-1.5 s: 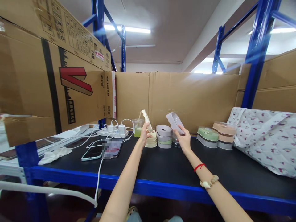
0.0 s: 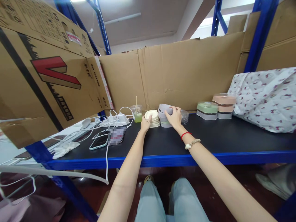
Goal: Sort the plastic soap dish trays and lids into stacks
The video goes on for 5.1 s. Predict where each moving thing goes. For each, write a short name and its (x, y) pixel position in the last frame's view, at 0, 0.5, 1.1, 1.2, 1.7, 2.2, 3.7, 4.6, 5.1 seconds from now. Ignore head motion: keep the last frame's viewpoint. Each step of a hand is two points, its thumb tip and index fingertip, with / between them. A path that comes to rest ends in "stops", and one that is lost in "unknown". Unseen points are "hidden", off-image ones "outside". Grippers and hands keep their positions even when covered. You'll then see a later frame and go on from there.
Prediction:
green soap dish tray: (207, 108) (207, 108) (207, 108) (207, 108) (207, 108) (207, 108) (207, 111) (164, 105) (163, 114)
clear plastic lid: (207, 104) (207, 104) (207, 104) (207, 104) (207, 104) (207, 104) (207, 107) (166, 100) (160, 106)
left hand: (151, 115)/(147, 115) (152, 116)/(151, 112) (159, 121)/(161, 110) (159, 121)/(161, 109) (159, 120)/(160, 110) (158, 120)/(159, 110) (157, 119)/(159, 114) (165, 108)/(161, 113) (152, 103)/(162, 106)
right hand: (165, 112)/(168, 109) (169, 110)/(170, 107) (164, 112)/(167, 108) (164, 112)/(166, 108) (167, 110)/(167, 107) (168, 110)/(168, 107) (205, 109)/(207, 114) (170, 105)/(170, 104) (162, 115)/(168, 103)

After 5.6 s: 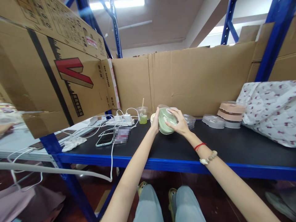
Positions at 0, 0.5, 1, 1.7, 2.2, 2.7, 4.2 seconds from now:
green soap dish tray: (166, 121) (163, 118) (162, 118) (162, 118) (164, 119) (164, 119) (171, 118)
clear plastic lid: (168, 115) (191, 107) (187, 116) stops
cream soap dish insert: (166, 132) (165, 128) (165, 128) (165, 129) (166, 130) (166, 130) (164, 120)
left hand: (159, 107)/(168, 110) (152, 109)/(160, 109) (150, 110)/(158, 110) (150, 110)/(158, 109) (153, 110)/(160, 110) (153, 110)/(159, 109) (163, 107)/(165, 107)
right hand: (165, 123)/(166, 111) (183, 111)/(189, 105) (180, 118)/(189, 111) (181, 118)/(187, 113) (183, 117)/(189, 113) (198, 119)/(199, 115) (169, 118)/(169, 114)

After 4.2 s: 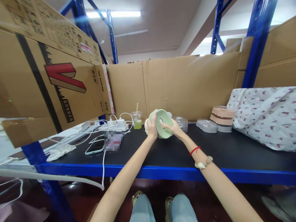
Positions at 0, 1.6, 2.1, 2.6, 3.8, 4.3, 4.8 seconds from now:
green soap dish tray: (163, 123) (184, 112) (183, 113) (168, 114) (165, 107) (164, 114) (165, 114)
cream soap dish insert: (157, 126) hidden hidden hidden (142, 112) (147, 116) (151, 119)
right hand: (162, 123)/(162, 119) (185, 110)/(181, 111) (184, 110)/(181, 111) (167, 113)/(167, 113) (159, 113)/(166, 110) (159, 116)/(167, 111) (163, 118)/(167, 113)

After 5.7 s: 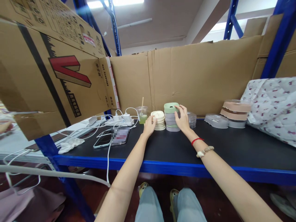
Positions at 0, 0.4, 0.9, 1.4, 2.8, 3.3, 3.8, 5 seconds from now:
clear plastic lid: (216, 120) (216, 120) (215, 119) (211, 122) (187, 114) stops
lavender soap dish tray: (216, 122) (216, 122) (216, 122) (210, 125) (210, 124) (202, 124) hidden (172, 106)
left hand: (155, 119)/(156, 117) (152, 118)/(152, 114) (154, 121)/(155, 116) (153, 122)/(154, 118) (152, 121)/(151, 118) (149, 121)/(148, 118) (149, 120)/(151, 117) (154, 120)/(155, 116)
right hand: (176, 112)/(173, 107) (186, 110)/(184, 105) (205, 125)/(208, 118) (197, 124)/(208, 119) (190, 115)/(189, 112) (202, 122)/(203, 119) unknown

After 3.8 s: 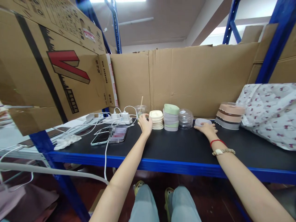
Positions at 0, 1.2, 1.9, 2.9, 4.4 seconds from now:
cream soap dish insert: hidden (204, 125) (199, 125) (200, 95) (152, 112)
left hand: (148, 119)/(150, 117) (153, 119)/(154, 116) (153, 122)/(153, 117) (153, 122)/(150, 115) (105, 136)/(104, 139)

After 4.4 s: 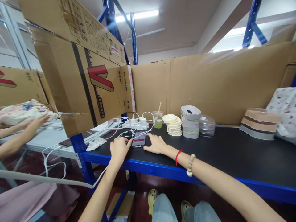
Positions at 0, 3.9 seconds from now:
left hand: (130, 141)/(127, 143) (245, 165)/(238, 168)
right hand: (143, 149)/(145, 136) (200, 108)/(201, 105)

